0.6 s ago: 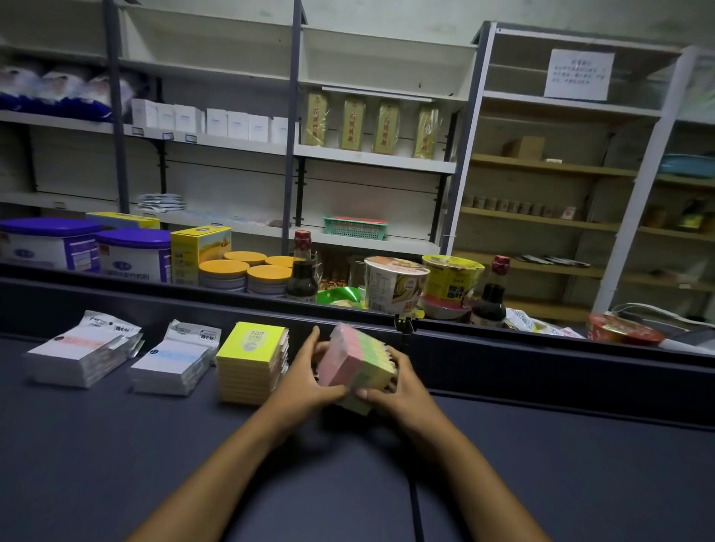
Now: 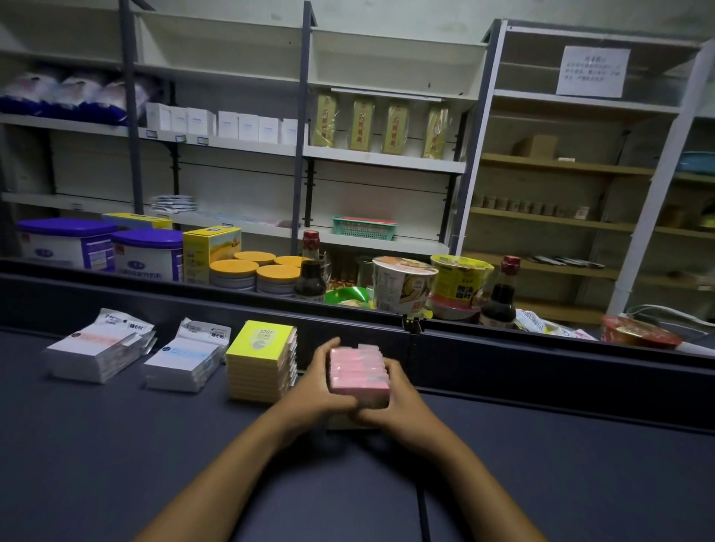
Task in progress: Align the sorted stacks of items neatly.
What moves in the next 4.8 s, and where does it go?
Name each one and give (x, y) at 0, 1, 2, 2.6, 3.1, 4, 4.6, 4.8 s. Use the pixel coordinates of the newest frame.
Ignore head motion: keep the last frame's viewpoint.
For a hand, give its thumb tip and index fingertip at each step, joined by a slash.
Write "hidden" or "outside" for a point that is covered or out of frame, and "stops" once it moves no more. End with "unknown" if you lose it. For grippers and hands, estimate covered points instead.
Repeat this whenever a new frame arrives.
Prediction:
left hand: (359, 408)/(342, 336) (354, 398)/(350, 345) (351, 408)/(344, 360) (349, 421)/(351, 378) (352, 361)/(342, 391) (334, 417)/(330, 405) (351, 372)/(352, 351) (352, 374)/(353, 351)
right hand: (352, 416)/(367, 360) (347, 405)/(369, 350) (370, 411)/(389, 343) (361, 424)/(369, 366) (366, 366)/(369, 398) (378, 421)/(371, 407) (368, 378)/(375, 349) (368, 377)/(375, 348)

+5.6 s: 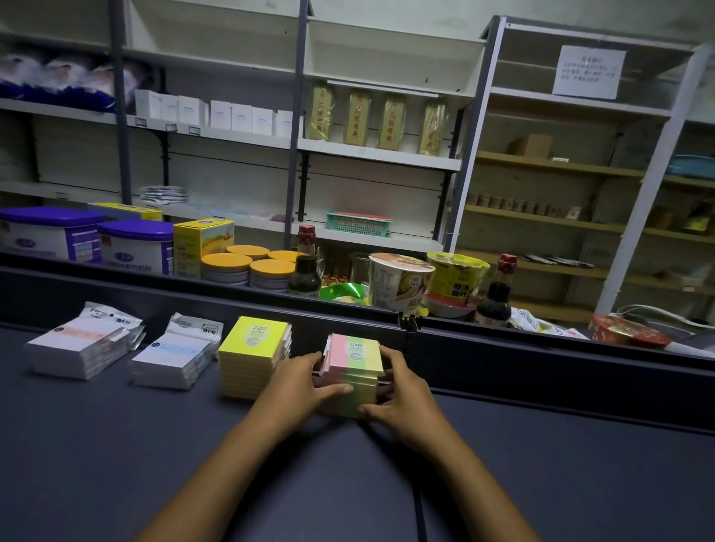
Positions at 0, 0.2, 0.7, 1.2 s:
left hand: (351, 388)/(339, 359) (352, 373)/(342, 349) (343, 371)/(345, 350) (342, 372)/(340, 353)
right hand: (359, 410)/(374, 341) (359, 404)/(372, 342) (361, 386)/(375, 354) (362, 386)/(370, 366)

